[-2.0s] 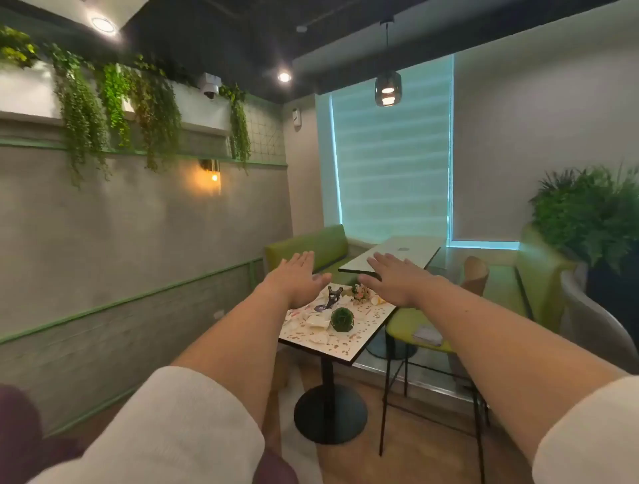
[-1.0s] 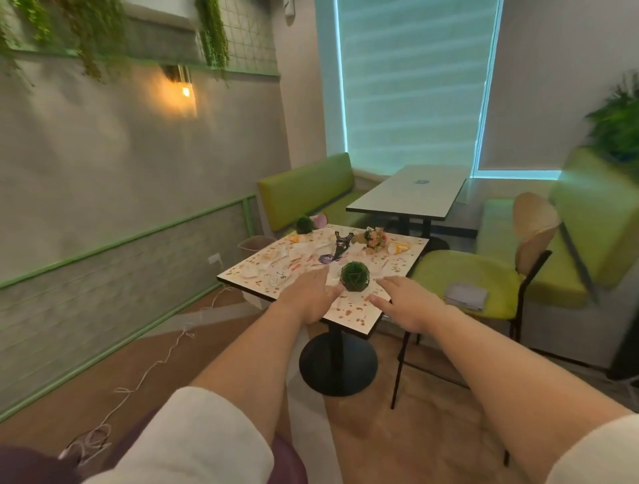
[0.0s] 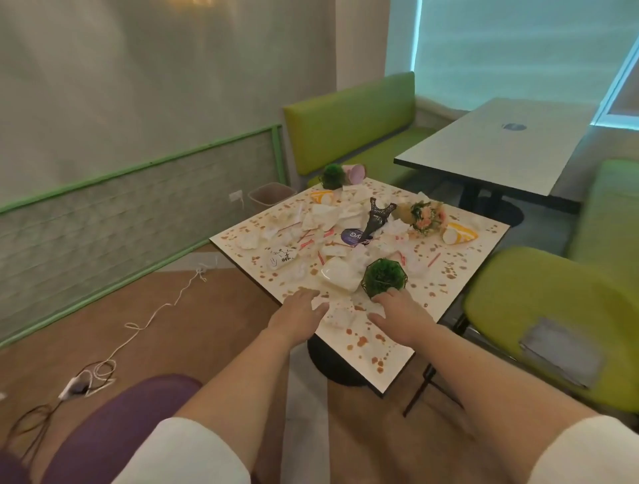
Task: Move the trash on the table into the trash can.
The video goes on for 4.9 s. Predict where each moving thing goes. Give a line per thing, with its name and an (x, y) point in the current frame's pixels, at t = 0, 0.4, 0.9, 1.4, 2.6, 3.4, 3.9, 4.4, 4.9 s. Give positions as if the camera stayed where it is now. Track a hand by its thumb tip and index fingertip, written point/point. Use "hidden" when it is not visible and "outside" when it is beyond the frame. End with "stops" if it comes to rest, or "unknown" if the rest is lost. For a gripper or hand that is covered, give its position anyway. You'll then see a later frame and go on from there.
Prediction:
large crushed white paper cup: (340, 274) (340, 274) (340, 274) (336, 274) (301, 197) (280, 183) (274, 189) (273, 198) (273, 207)
left hand: (327, 303)/(318, 290) (327, 278)/(325, 280) (322, 269)/(318, 270) (325, 265)/(322, 274) (293, 188)/(290, 190) (273, 177)/(268, 179) (269, 181)/(263, 182) (283, 184)/(283, 187) (313, 189)/(313, 193)
right hand: (367, 311)/(373, 297) (352, 285)/(353, 274) (330, 277)/(335, 260) (334, 282)/(338, 263) (304, 196)/(309, 199) (285, 186)/(287, 185) (296, 189)/(294, 186) (302, 186)/(303, 187) (327, 192)/(335, 196)

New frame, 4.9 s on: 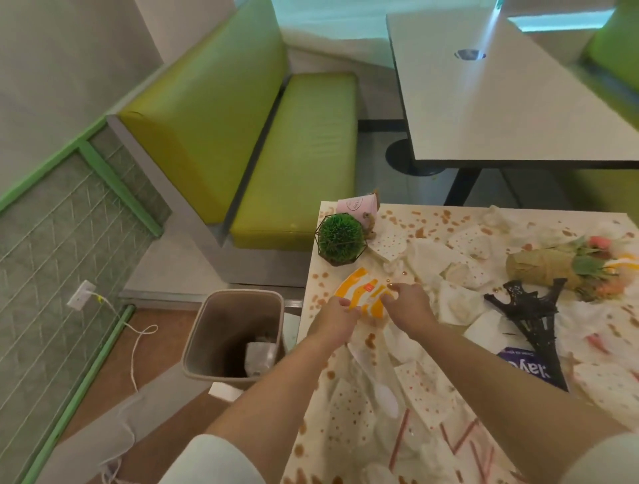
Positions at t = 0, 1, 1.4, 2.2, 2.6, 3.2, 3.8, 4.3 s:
orange striped paper cup: (364, 292) (328, 280) (261, 301) (253, 356) stops
crushed polka-dot paper cup: (349, 411) (349, 411) (349, 411) (349, 411) (349, 411) (322, 389) (236, 334) (266, 351)
left hand: (360, 303)/(350, 303) (324, 297)/(327, 296) (244, 312)/(245, 315) (294, 371)/(295, 374) (353, 427)/(321, 402) (331, 421)/(301, 383) (231, 357)/(214, 350) (285, 374)/(285, 376)
right hand: (384, 291)/(392, 285) (347, 311)/(340, 298) (313, 315)/(313, 305) (342, 361)/(335, 354) (375, 419)/(383, 399) (341, 409)/(352, 393) (321, 381)/(314, 374) (354, 384)/(354, 386)

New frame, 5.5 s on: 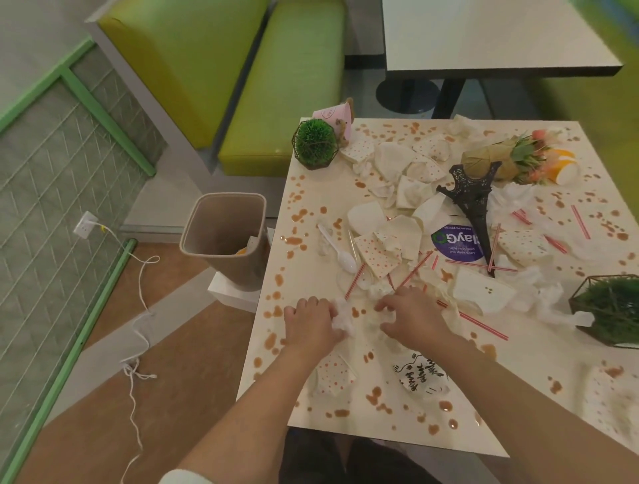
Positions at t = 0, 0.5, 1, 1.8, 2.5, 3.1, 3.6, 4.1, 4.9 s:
crumpled white tissue: (341, 318) (327, 290) (227, 240) hidden hidden hidden hidden hidden hidden
small crumpled white tissue: (381, 292) (387, 286) (271, 243) hidden hidden hidden hidden hidden hidden
crushed polka-dot paper cup: (334, 373) (334, 373) (334, 373) (334, 373) (334, 373) (334, 364) (330, 304) (269, 228) (252, 245)
left hand: (347, 324)/(333, 310) (330, 294)/(321, 291) (221, 248)/(217, 239) (208, 229)/(210, 232) (294, 312)/(295, 315) (316, 371)/(318, 368) (304, 316)/(285, 296) (232, 238)/(230, 229) (265, 227)/(266, 231)
right hand: (381, 321)/(375, 305) (378, 284)/(377, 278) (278, 235)/(279, 232) (234, 225)/(240, 219) (325, 305)/(324, 318) (349, 384)/(361, 362) (332, 332)/(328, 333) (273, 254)/(272, 250) (292, 233)/(294, 239)

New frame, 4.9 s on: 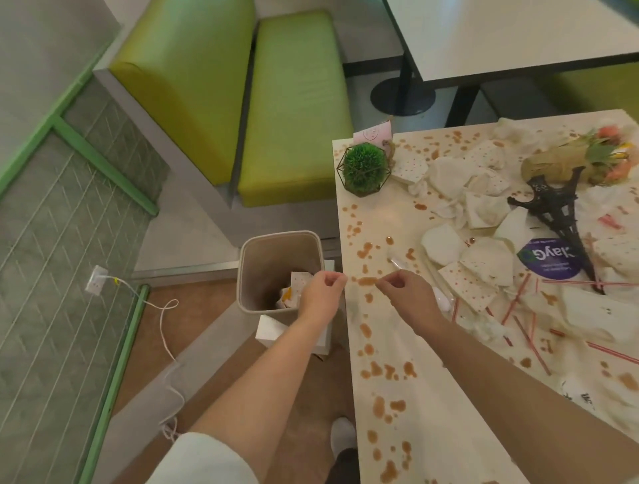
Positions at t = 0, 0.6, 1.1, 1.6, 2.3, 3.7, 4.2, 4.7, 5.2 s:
small white paper scrap: hidden (408, 267) (396, 261) (396, 264) (284, 262) (285, 283) stops
white plastic spoon: (431, 290) (431, 290) (440, 281) (451, 274) (337, 282) hidden hidden hidden hidden
red straw: (455, 310) (455, 310) (455, 310) (455, 310) (455, 310) (455, 310) (455, 310) (448, 319) (355, 290)
white plastic fork: (437, 279) (437, 279) (437, 279) (437, 279) (437, 279) (437, 279) (437, 279) (445, 295) (393, 268)
left hand: (343, 274)/(342, 277) (385, 281)/(382, 282) (406, 281)/(395, 274) (403, 269)/(394, 269) (284, 268)/(279, 270) (405, 301)/(402, 303) (467, 319)/(445, 317) (443, 308)/(433, 314) (349, 281)/(350, 282)
right hand: (379, 278)/(381, 285) (418, 286)/(430, 287) (439, 274)/(443, 283) (450, 268)/(449, 273) (338, 275)/(341, 278) (439, 300)/(434, 305) (472, 311)/(480, 309) (470, 306)/(482, 313) (417, 278)/(420, 289)

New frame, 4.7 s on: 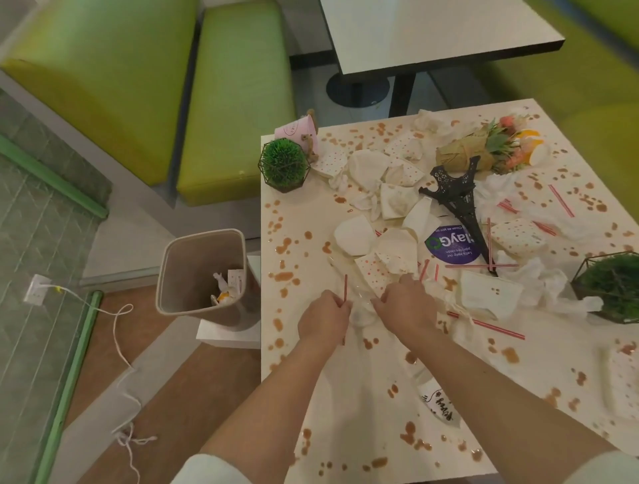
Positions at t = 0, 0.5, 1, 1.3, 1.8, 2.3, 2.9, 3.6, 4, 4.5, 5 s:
red straw: (344, 308) (252, 287) (185, 279) hidden hidden hidden hidden hidden hidden hidden hidden
white plastic fork: (355, 285) (298, 263) (216, 264) (204, 278) hidden hidden hidden hidden hidden hidden hidden
round translucent plastic lid: hidden hidden (347, 306) (347, 306) (347, 306) (347, 306) (360, 303) (253, 278) (190, 271) hidden hidden
small white tissue wad: (386, 316) (386, 316) (386, 316) (386, 316) (386, 316) (391, 314) (396, 312) (305, 287) (232, 270) (197, 285) hidden
left hand: (347, 298)/(340, 305) (254, 278)/(257, 279) (185, 265)/(184, 268) (179, 273)/(185, 275) (249, 281)/(251, 285) (349, 308)/(335, 279) (370, 321)/(345, 286) (242, 279)/(244, 271) (190, 268)/(179, 265) (179, 276)/(184, 275) (251, 258)/(254, 263)
right hand: (373, 295)/(387, 301) (314, 271)/(319, 282) (229, 269)/(233, 279) (211, 267)/(218, 283) (286, 277)/(285, 289) (371, 300)/(369, 299) (387, 318)/(389, 304) (307, 285)/(307, 275) (237, 269)/(237, 261) (205, 284)/(220, 258) (284, 260)/(283, 265)

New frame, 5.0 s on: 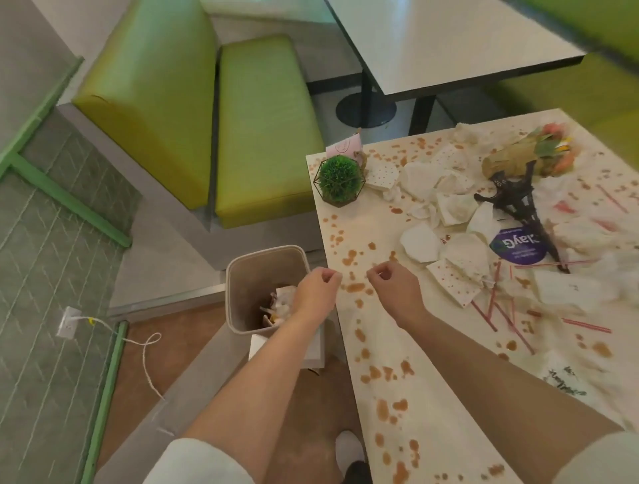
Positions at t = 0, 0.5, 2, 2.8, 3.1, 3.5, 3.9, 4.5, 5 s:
crushed polka-dot paper cup: (454, 281) (454, 281) (366, 270) (284, 283) (294, 299) stops
small flattened white paper cup: (420, 242) (420, 242) (420, 242) (420, 242) (420, 242) (420, 242) (420, 242) (422, 230) (398, 223)
left hand: (337, 269)/(337, 275) (418, 271)/(412, 276) (363, 280)/(351, 263) (262, 301)/(257, 291) (279, 288)/(282, 284) (344, 260)/(345, 265) (402, 248)/(393, 247) (418, 232)/(398, 223) (391, 233)/(375, 222)
right hand: (373, 269)/(371, 274) (464, 276)/(454, 270) (390, 266)/(389, 260) (289, 275)/(295, 264) (315, 261)/(316, 260) (381, 237)/(381, 242) (440, 223)/(435, 230) (439, 232)/(440, 233) (416, 228)/(415, 217)

